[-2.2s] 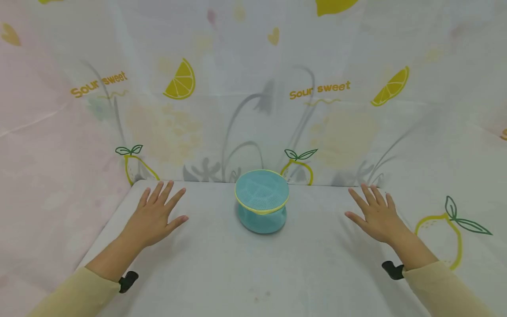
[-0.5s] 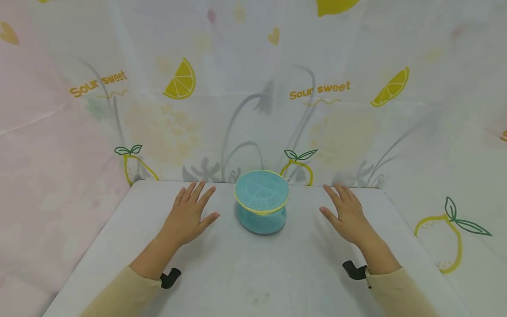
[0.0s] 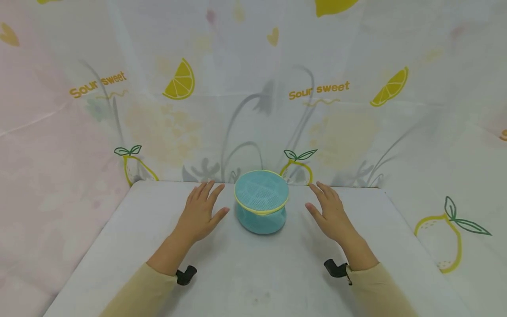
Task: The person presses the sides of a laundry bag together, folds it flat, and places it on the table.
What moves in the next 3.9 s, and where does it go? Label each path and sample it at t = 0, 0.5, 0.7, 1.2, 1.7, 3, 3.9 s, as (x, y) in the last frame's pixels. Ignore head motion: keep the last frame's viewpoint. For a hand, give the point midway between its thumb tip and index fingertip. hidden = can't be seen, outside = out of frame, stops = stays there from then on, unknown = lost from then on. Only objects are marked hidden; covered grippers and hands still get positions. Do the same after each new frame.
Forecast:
left hand: (221, 198) (230, 195) (233, 194) (237, 189) (238, 185) (245, 191) (245, 194)
right hand: (304, 196) (290, 191) (287, 189) (281, 189) (277, 188) (275, 191) unknown

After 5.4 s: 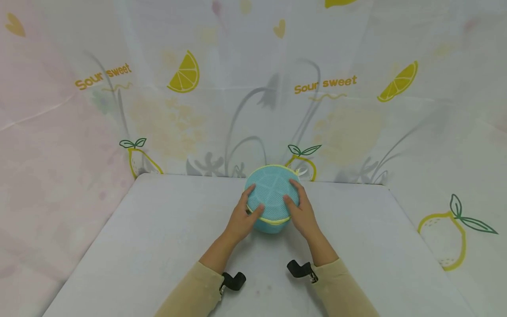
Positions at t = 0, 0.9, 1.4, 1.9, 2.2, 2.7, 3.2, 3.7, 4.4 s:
right hand: (284, 188) (285, 188) (283, 189) (279, 192) (278, 193) (276, 194) (276, 195) (280, 192) (282, 192)

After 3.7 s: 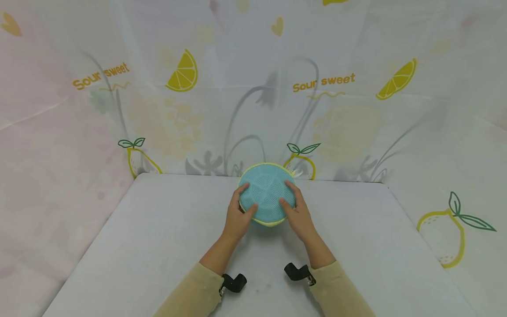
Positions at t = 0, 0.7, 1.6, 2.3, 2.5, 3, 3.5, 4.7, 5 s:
blue mesh laundry bag with yellow trim: (267, 195) (270, 200) (270, 202) (269, 203) stops

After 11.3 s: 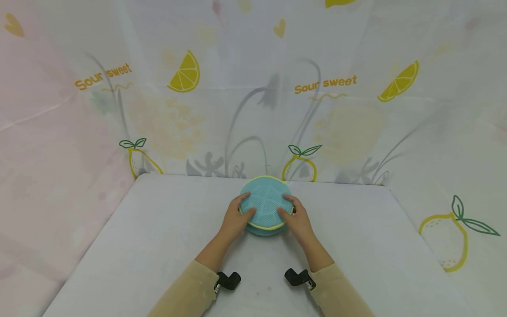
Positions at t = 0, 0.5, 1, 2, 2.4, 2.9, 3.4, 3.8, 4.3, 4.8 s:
left hand: (248, 201) (248, 202) (250, 203) (252, 208) (252, 210) (251, 214) stops
right hand: (277, 203) (277, 204) (277, 207) (270, 211) (270, 212) (269, 215) (269, 217) unknown

